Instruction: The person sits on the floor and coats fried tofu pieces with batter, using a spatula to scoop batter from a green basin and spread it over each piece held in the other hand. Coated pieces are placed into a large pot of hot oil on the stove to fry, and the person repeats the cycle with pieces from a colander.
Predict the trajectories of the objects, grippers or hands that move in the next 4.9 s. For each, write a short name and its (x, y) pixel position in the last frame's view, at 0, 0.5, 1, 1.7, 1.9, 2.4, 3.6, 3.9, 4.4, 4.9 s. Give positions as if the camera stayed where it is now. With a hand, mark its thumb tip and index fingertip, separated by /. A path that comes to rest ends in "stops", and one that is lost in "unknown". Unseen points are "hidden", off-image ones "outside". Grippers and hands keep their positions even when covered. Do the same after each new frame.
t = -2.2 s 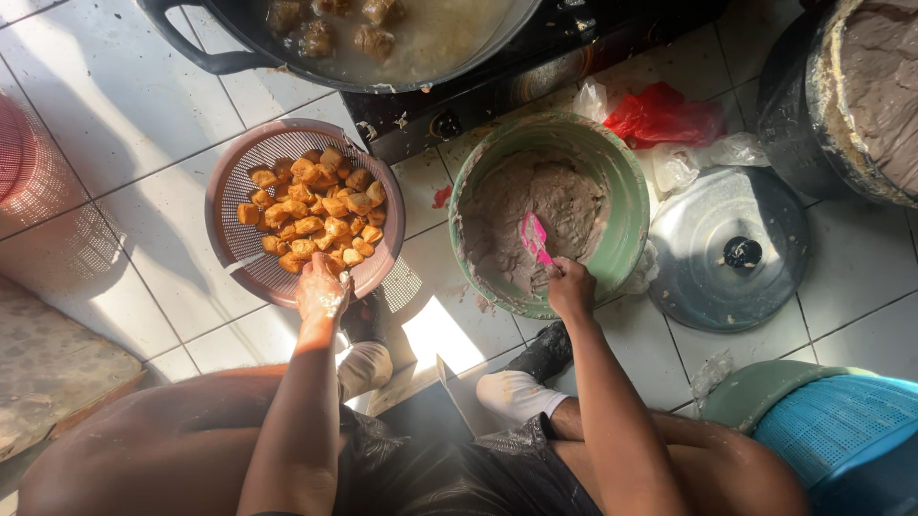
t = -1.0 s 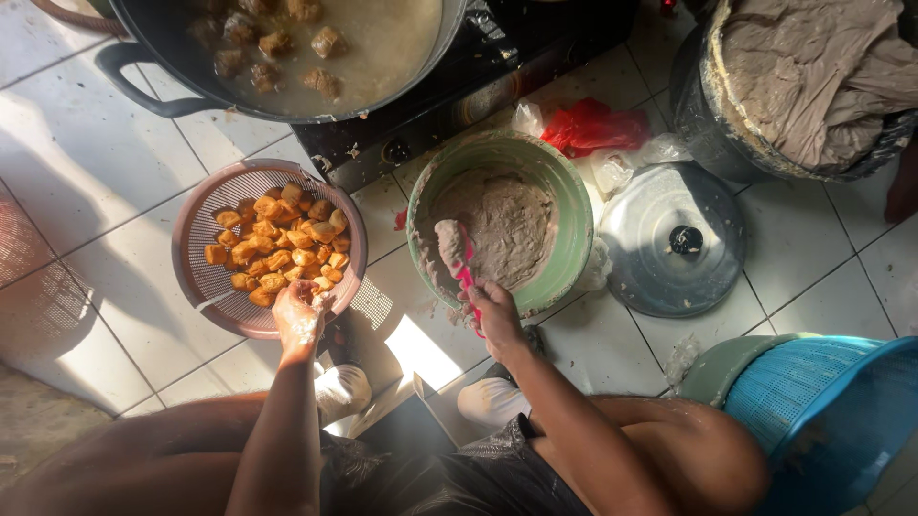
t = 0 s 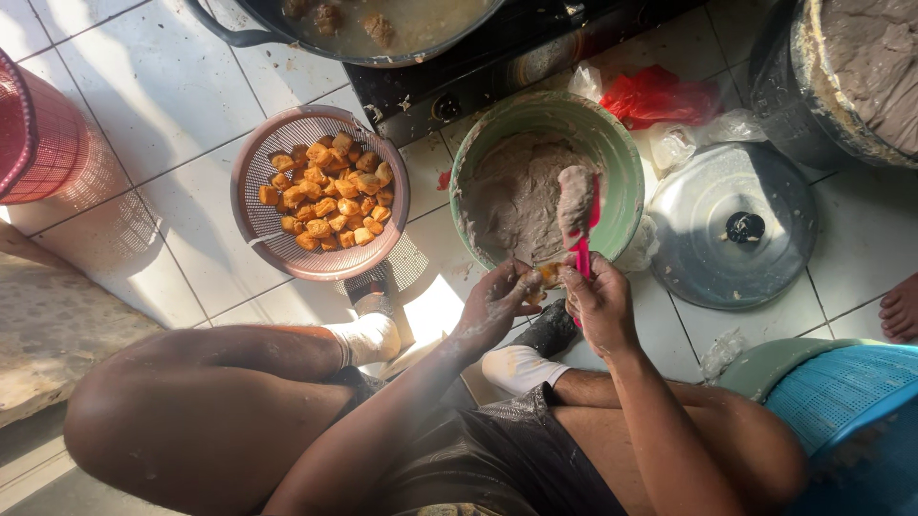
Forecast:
pink spatula: (582, 241) (564, 241) (529, 259) (482, 233) (498, 224) (577, 235) (584, 261) (550, 265) (587, 238) (544, 239)
fried tofu piece: (548, 272) (475, 237) (454, 252) (459, 245) (440, 224) (537, 218) (505, 241) (500, 236) (392, 93) hidden
left hand: (532, 276)/(536, 280) (464, 240)/(469, 240) (459, 233)/(455, 237) (460, 229)/(456, 230) (436, 221)/(434, 223) (528, 239)/(528, 216) (522, 274)/(516, 218) (517, 268)/(502, 214) (420, 107)/(385, 67) (339, 163)/(316, 145)
right hand: (565, 270)/(565, 266) (568, 264)/(560, 264) (546, 265)/(543, 259) (486, 229)/(477, 237) (507, 230)/(492, 237) (583, 273)/(559, 265) (600, 287)/(597, 276) (566, 293)/(551, 285) (593, 264)/(574, 261) (565, 261)/(565, 247)

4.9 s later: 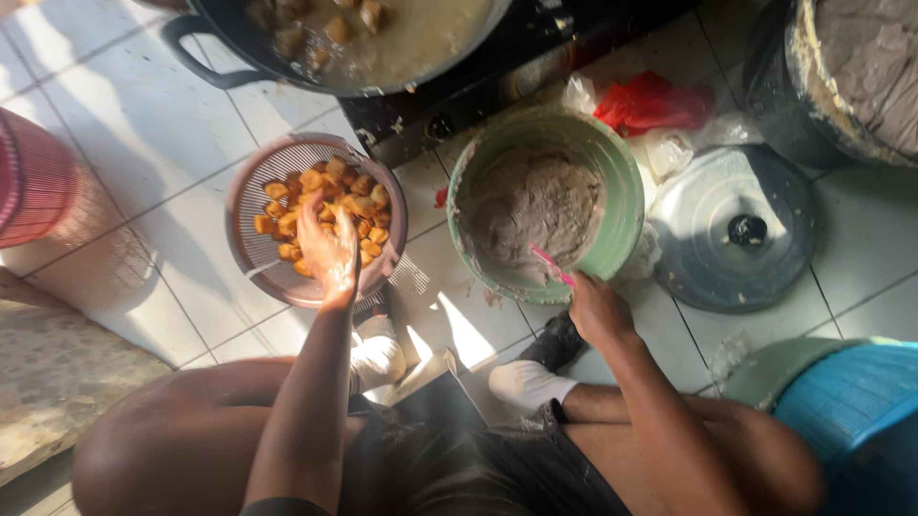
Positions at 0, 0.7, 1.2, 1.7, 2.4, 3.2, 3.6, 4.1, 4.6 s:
pink spatula: (554, 268) (504, 243) (485, 255) (520, 248) (610, 266) (598, 290) (621, 285) (590, 311) (610, 299)
fried tofu piece: hidden hidden hidden hidden (563, 324) (564, 287) (557, 289) (563, 293) (526, 281)
left hand: (343, 208)/(319, 191) (343, 261)/(313, 230) (327, 254)/(315, 240) (324, 255)/(313, 240) (564, 320)/(558, 316) (561, 300)/(563, 265) (551, 316)/(553, 251) (561, 338)/(549, 261) (544, 313)/(521, 255)
right hand: (577, 290)/(575, 276) (523, 261)/(519, 243) (493, 270)/(488, 263) (535, 264)/(518, 264) (585, 304)/(586, 300) (596, 318)/(586, 313) (627, 314)/(619, 302) (593, 345)/(573, 339) (615, 335)/(598, 321)

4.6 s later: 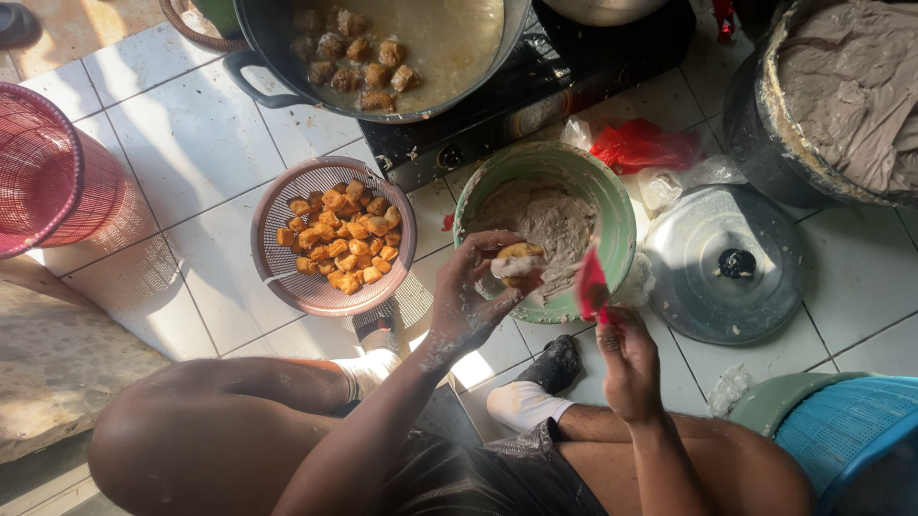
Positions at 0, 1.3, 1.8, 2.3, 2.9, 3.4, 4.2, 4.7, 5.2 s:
pink spatula: (597, 295) (544, 291) (561, 274) (585, 251) (506, 239) (469, 238) (589, 279) (596, 283) (579, 285)
fried tofu piece: (518, 264) (496, 261) (442, 204) hidden hidden hidden hidden hidden hidden
fried tofu piece: hidden hidden hidden hidden hidden hidden (548, 306) (524, 277) (554, 272)
left hand: (533, 292)/(514, 242) (510, 280)/(503, 233) (458, 215)/(443, 182) (360, 134)/(331, 103) (365, 267)/(342, 261) (362, 259)/(343, 250) (557, 311)/(550, 289) (521, 275)/(525, 276) (549, 293)/(542, 258)
right hand: (601, 327)/(586, 316) (565, 324)/(566, 307) (578, 312)/(555, 314) (590, 286)/(586, 277) (521, 265)/(521, 247) (474, 247)/(473, 240) (556, 315)/(569, 299) (589, 318)/(581, 316) (582, 322)/(568, 312)

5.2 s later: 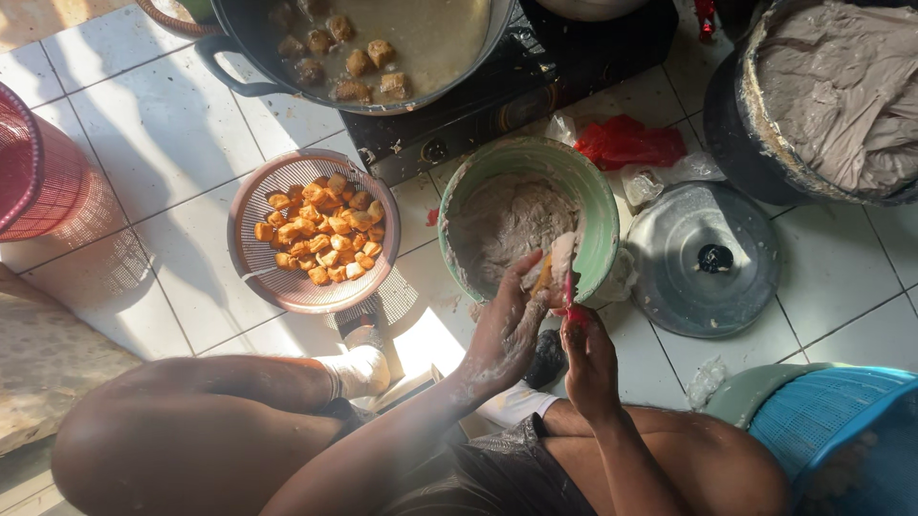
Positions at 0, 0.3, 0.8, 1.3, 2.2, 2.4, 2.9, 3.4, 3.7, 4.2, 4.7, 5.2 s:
pink spatula: (568, 287) (580, 300) (573, 297) (557, 310) (562, 274) (530, 265) (487, 260) (471, 265) (510, 263) (573, 276) (579, 279) (565, 282)
fried tofu piece: (545, 275) (535, 271) (532, 274) (515, 276) hidden hidden hidden hidden hidden hidden hidden hidden
fried tofu piece: hidden hidden hidden hidden hidden hidden hidden hidden hidden (540, 298) (554, 308) (522, 312)
left hand: (540, 297)/(533, 260) (506, 275)/(534, 253) (525, 315)/(529, 251) (524, 305)/(520, 251) (366, 67)/outside (335, 126)/(291, 99) (352, 260)/(329, 243) (356, 254)/(334, 243) (346, 253)/(336, 245) (531, 297)/(547, 286) (545, 319)/(545, 291) (521, 310)/(523, 307)
right hand: (571, 323)/(557, 313) (592, 321)/(587, 313) (580, 329)/(573, 314) (567, 336)/(559, 325) (574, 302)/(558, 307) (547, 293)/(544, 280) (504, 273)/(495, 259) (479, 282)/(471, 281) (521, 284)/(513, 288) (540, 309)/(546, 299) (561, 309)/(555, 312) (546, 320)/(541, 311)

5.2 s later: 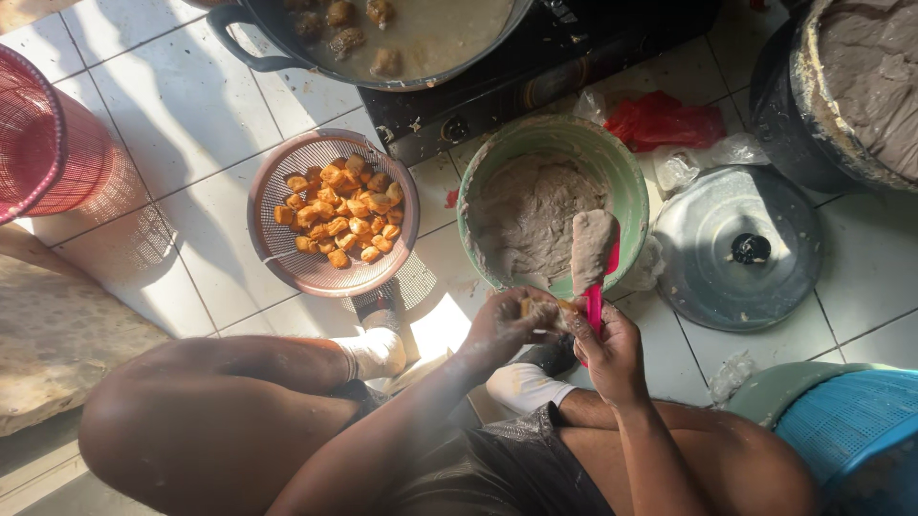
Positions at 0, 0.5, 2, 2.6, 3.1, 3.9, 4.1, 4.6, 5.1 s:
pink spatula: (595, 280) (582, 280) (597, 278) (558, 289) (597, 264) (553, 248) (549, 246) (508, 263) (553, 268)
fried tofu piece: (548, 310) (560, 270) (536, 243) (514, 240) (480, 198) hidden hidden hidden (427, 42)
left hand: (548, 308)/(549, 304) (551, 280)/(538, 249) (537, 272)/(532, 223) (523, 261)/(515, 216) (482, 215)/(475, 176) (353, 216)/(324, 191) (364, 245)/(321, 210) (362, 242)/(342, 237) (374, 260)/(360, 249)
right hand: (573, 319)/(568, 309) (582, 314)/(560, 307) (607, 311)/(574, 317) (578, 325)/(580, 305) (611, 301)/(591, 306) (584, 267)/(578, 256) (567, 259)/(561, 244) (526, 277)/(520, 267) (555, 296)/(550, 293)

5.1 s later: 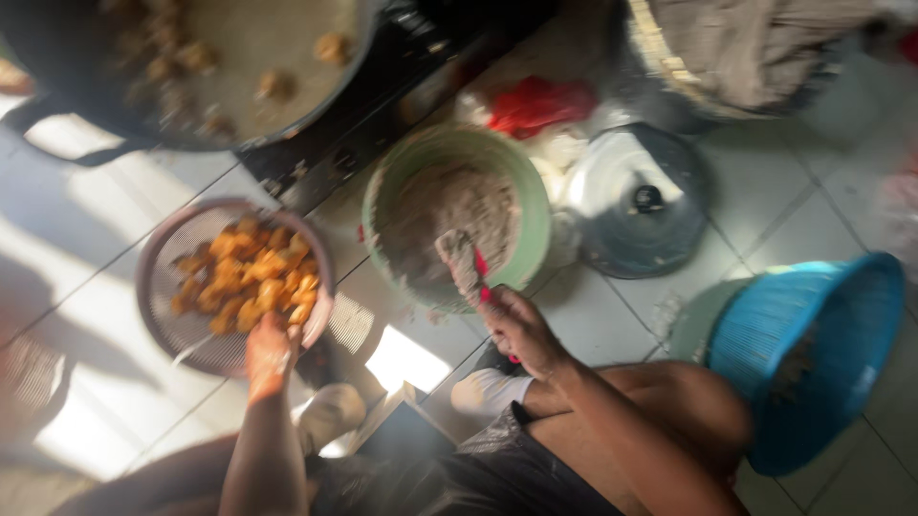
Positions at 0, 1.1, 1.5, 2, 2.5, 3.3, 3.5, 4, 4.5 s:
pink spatula: (478, 281) (511, 271) (507, 262) (545, 279) (530, 293) (491, 289) (504, 266) (532, 240) (461, 257)
fried tofu piece: hidden (465, 288) (480, 252) (510, 256) (461, 279) (410, 263) (422, 232) (221, 68) (230, 75)
left hand: (302, 319)/(284, 312) (457, 291)/(464, 288) (483, 284)/(472, 253) (485, 329)/(486, 251) (465, 327)/(454, 283) (445, 280)/(430, 244) (435, 265)/(415, 224) (213, 84)/(109, 42) (300, 298)/(285, 290)
right hand: (487, 307)/(482, 305) (489, 301)/(494, 293) (514, 298)/(500, 305) (550, 298)/(550, 299) (558, 307)/(566, 296) (517, 315)/(514, 297) (518, 291)/(510, 281) (542, 260)/(524, 266) (486, 269)/(482, 258)

